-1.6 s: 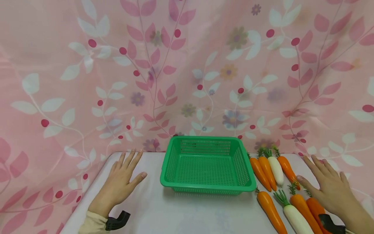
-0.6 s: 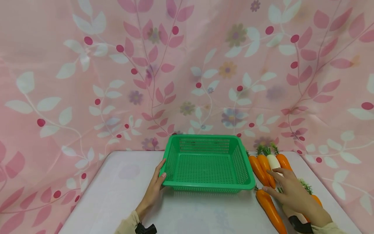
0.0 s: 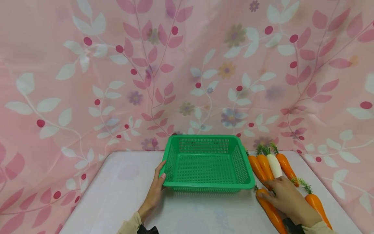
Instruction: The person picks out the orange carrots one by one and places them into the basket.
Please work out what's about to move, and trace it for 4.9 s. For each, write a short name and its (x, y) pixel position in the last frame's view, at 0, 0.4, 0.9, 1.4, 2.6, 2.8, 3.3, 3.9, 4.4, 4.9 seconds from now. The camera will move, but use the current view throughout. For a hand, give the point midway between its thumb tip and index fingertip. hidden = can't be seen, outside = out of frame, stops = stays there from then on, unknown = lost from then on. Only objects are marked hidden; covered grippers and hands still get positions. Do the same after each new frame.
orange carrot with green top: (271, 211) (271, 210) (271, 210) (273, 203) (269, 164) (264, 158) (250, 151) (232, 146) (220, 147) (209, 148)
right hand: (259, 193) (258, 195) (259, 195) (262, 186) (274, 153) (271, 150) (255, 141) (237, 136) (227, 137) (214, 138)

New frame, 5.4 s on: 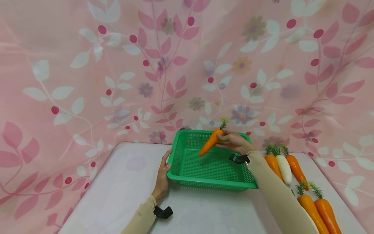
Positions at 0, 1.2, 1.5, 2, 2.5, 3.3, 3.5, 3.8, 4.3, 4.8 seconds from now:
orange carrot with green top: (211, 142) (193, 146) (190, 148) (189, 154) (189, 155) (187, 162) stops
right hand: (215, 134) (196, 139) (193, 140) (192, 145) (193, 146) (190, 154) (189, 155) stops

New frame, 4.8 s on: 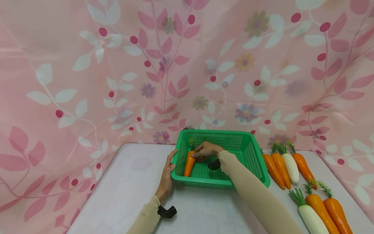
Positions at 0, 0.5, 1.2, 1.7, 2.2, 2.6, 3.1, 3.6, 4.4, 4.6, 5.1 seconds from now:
right hand: (191, 156) (191, 156) (192, 155) (194, 154) (202, 150) (219, 145) (249, 142) (269, 156) (264, 160) stops

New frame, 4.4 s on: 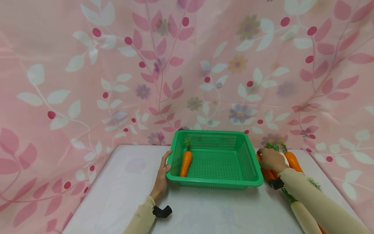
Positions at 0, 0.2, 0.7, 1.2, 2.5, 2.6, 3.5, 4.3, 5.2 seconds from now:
orange carrot with green top: (266, 172) (266, 172) (266, 173) (267, 172) hidden hidden (276, 158) (275, 144) (243, 148)

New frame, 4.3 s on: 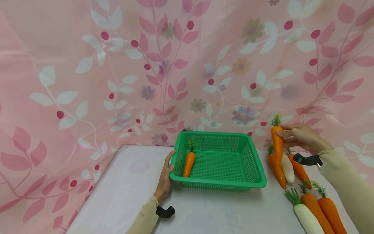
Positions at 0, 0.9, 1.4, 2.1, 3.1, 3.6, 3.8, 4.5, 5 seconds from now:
orange carrot with green top: (278, 144) (249, 147) (236, 150) (225, 153) (213, 157) (208, 158) (206, 159) (203, 161) (204, 162)
right hand: (278, 130) (248, 133) (235, 136) (226, 140) (214, 145) (208, 146) (207, 146) (204, 148) (203, 151)

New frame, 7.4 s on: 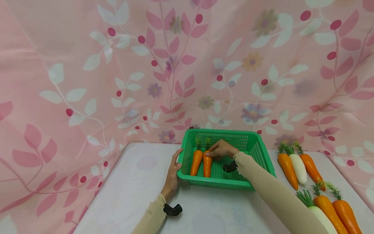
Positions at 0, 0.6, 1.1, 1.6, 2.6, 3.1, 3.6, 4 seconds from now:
right hand: (206, 154) (206, 154) (206, 154) (207, 153) (238, 133) (269, 137) (281, 154) (285, 157)

